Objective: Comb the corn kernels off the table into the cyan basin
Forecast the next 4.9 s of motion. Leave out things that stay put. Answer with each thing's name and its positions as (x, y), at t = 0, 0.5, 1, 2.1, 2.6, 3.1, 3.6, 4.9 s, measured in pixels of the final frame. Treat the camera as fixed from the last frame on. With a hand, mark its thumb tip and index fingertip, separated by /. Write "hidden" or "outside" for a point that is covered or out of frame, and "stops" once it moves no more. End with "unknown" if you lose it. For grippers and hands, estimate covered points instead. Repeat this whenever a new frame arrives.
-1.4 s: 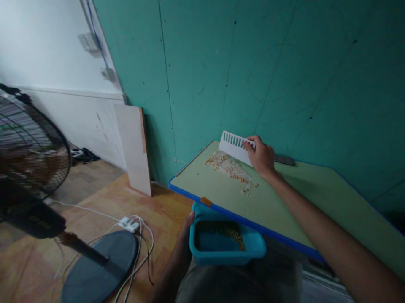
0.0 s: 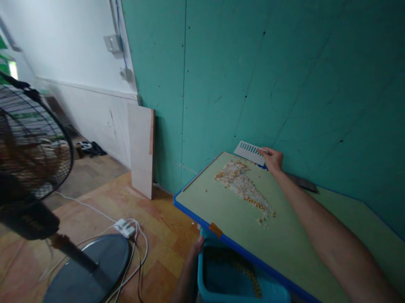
white slotted plastic scraper: (250, 152) (247, 152) (247, 151) (243, 155) (244, 157) (246, 162) (252, 168) (281, 166)
cyan plastic basin: (235, 274) (232, 270) (229, 268) (226, 265) (225, 261) (225, 264) (225, 266) (234, 274)
left hand: (201, 232)/(209, 225) (199, 235)/(209, 230) (197, 233)/(207, 228) (193, 234)/(204, 228) (196, 230)/(204, 227) (191, 232)/(201, 231) (192, 238)/(197, 229) (206, 234)/(213, 227)
right hand: (258, 149)/(259, 149) (256, 148)/(257, 147) (254, 149)/(256, 148) (252, 150)/(253, 150) (251, 150)/(253, 153) (255, 157)/(257, 158) (260, 163)/(261, 164) (291, 160)/(290, 158)

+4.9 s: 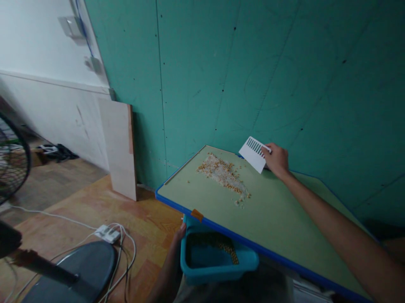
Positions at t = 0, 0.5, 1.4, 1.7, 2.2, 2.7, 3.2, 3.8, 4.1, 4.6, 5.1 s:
white slotted plastic scraper: (254, 154) (248, 165) (241, 169) (235, 168) (227, 169) (227, 167) (230, 169) (230, 170) (229, 170) (227, 172) (224, 173)
cyan plastic basin: (215, 252) (215, 252) (214, 254) (209, 252) (208, 253) (210, 255) (209, 254) (209, 254) (209, 254) (209, 255) (203, 250)
corn kernels mixed with rice: (223, 174) (223, 174) (223, 176) (223, 181) (223, 181) (222, 181) (223, 183) (221, 185) (221, 186) (221, 190) (221, 191)
left hand: (188, 221)/(196, 216) (187, 224)/(196, 221) (186, 225)/(192, 219) (182, 223)/(191, 218) (180, 223)/(192, 219) (182, 227)/(193, 221) (181, 226)/(192, 221) (181, 227)/(192, 222) (181, 226)/(192, 222) (181, 226)/(192, 222) (176, 224)/(187, 218)
right hand: (262, 148)/(262, 147) (260, 160)/(259, 160) (255, 165)/(252, 164) (252, 162)/(249, 160) (240, 165)/(236, 163) (240, 163)/(236, 160) (244, 163)/(238, 159) (243, 164)/(239, 160) (243, 163)/(240, 159) (240, 164)/(238, 162) (237, 165)/(235, 163)

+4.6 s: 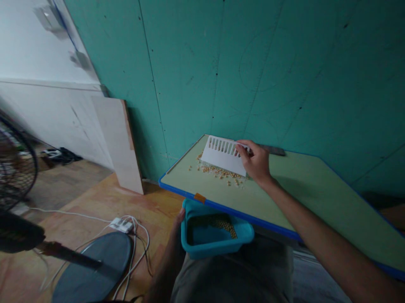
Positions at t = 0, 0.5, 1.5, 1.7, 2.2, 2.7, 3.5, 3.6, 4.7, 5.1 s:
white slotted plastic scraper: (225, 156) (222, 157) (215, 158) (213, 160) (209, 161) (207, 162) (207, 164) (207, 164) (201, 176) (200, 176)
cyan plastic basin: (213, 231) (208, 227) (207, 226) (207, 227) (208, 227) (209, 226) (204, 224) (202, 224) (199, 222) (194, 218)
corn kernels mixed with rice: (220, 173) (220, 173) (219, 175) (219, 176) (216, 177) (213, 178) (206, 180) (206, 180) (199, 194) (199, 196)
left hand: (185, 208)/(196, 205) (181, 206)/(191, 201) (181, 206)/(192, 202) (180, 206)/(192, 203) (180, 206)/(191, 202) (182, 206)/(194, 203) (177, 205)/(190, 201) (175, 204)/(187, 201) (172, 203)/(184, 200) (166, 201)/(178, 199)
right hand: (237, 146)/(235, 144) (234, 147)/(233, 146) (226, 150)/(222, 147) (224, 152)/(220, 148) (220, 154)/(216, 149) (218, 154)/(214, 149) (218, 152)/(215, 149) (218, 153)/(215, 149) (212, 164)/(212, 162) (212, 164)/(210, 162)

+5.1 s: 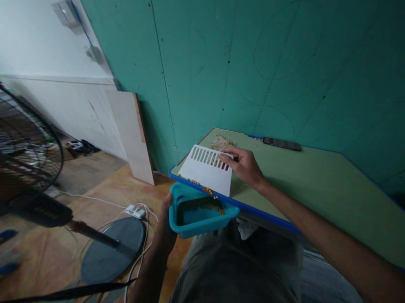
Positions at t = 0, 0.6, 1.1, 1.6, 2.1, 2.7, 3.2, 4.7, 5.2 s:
white slotted plastic scraper: (207, 169) (208, 171) (207, 170) (234, 153) (235, 154) (235, 153) (232, 154) (225, 159) (225, 158)
cyan plastic basin: (200, 210) (196, 209) (194, 209) (213, 220) stops
corn kernels mixed with rice: (206, 189) (219, 142) (219, 142) (219, 142) (228, 169) (229, 167) (229, 171) (224, 176) (223, 174)
left hand: (174, 192)/(185, 190) (169, 191)/(180, 189) (167, 192)/(178, 194) (185, 198)/(198, 195) stops
right hand: (220, 157)/(218, 155) (219, 157)/(219, 155) (220, 155)/(218, 153) (247, 139)/(246, 140) (249, 140)/(248, 142) (249, 139)/(248, 140) (246, 139)/(244, 141) (237, 143)/(235, 144) (239, 142)/(237, 143)

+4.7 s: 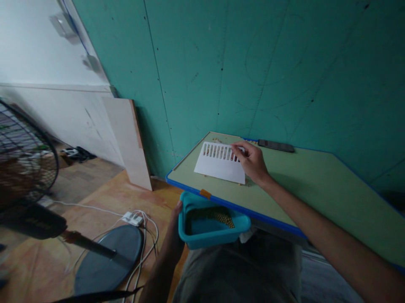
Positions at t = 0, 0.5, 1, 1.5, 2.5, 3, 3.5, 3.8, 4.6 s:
white slotted plastic scraper: (221, 162) (222, 161) (219, 162) (216, 164) (216, 164) (215, 165) (214, 166) stops
corn kernels mixed with rice: (220, 178) (220, 177) (220, 179) (218, 182) (218, 183) (217, 183) (216, 184) stops
left hand: (183, 199)/(197, 197) (183, 201)/(196, 199) (182, 201)/(194, 197) (183, 200)/(194, 198) (184, 200)/(196, 197) (184, 197)/(199, 195) (184, 199)/(193, 200) (184, 199)/(187, 202) (185, 199)/(196, 198)
right hand: (232, 146)/(230, 147) (234, 146)/(232, 146) (231, 148)/(229, 148) (229, 149)/(227, 149) (229, 150)/(227, 150) (227, 150)/(225, 151) (226, 151)/(224, 151) (226, 152)/(224, 152) (224, 154)/(222, 153)

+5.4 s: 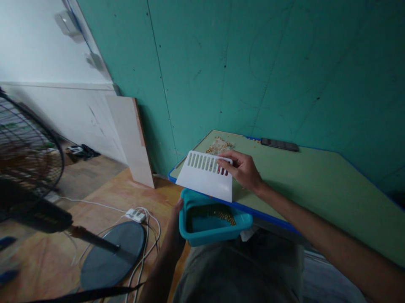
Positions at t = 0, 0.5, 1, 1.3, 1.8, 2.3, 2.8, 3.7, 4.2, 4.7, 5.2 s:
white slotted plastic scraper: (206, 175) (223, 162) (217, 166) (218, 165) (248, 168) (254, 180) (247, 171) (224, 154) (242, 150) (238, 153) (235, 156)
cyan plastic basin: (211, 218) (211, 221) (210, 221) (209, 221) (205, 219) (208, 218) (224, 224) (214, 222) stops
corn kernels mixed with rice: (219, 146) (219, 146) (219, 146) (219, 146) (219, 146) (219, 146) (219, 146) (219, 146) (219, 146) (228, 165) (227, 168)
left hand: (184, 198)/(195, 199) (183, 200)/(197, 197) (183, 198)/(198, 196) (182, 199)/(194, 199) (180, 199)/(191, 200) (182, 197)/(194, 195) (194, 201)/(205, 195) (184, 201)/(197, 198) (186, 201)/(198, 199) (188, 201)/(198, 203) (187, 201)/(198, 197)
right hand: (218, 162)/(217, 158) (236, 146)/(234, 147) (229, 151)/(229, 152) (230, 150)/(229, 151) (262, 153)/(262, 153) (269, 163)/(268, 163) (265, 154)/(264, 153) (235, 144)/(233, 143) (256, 136)/(256, 138) (252, 140)/(251, 142) (249, 143)/(248, 144)

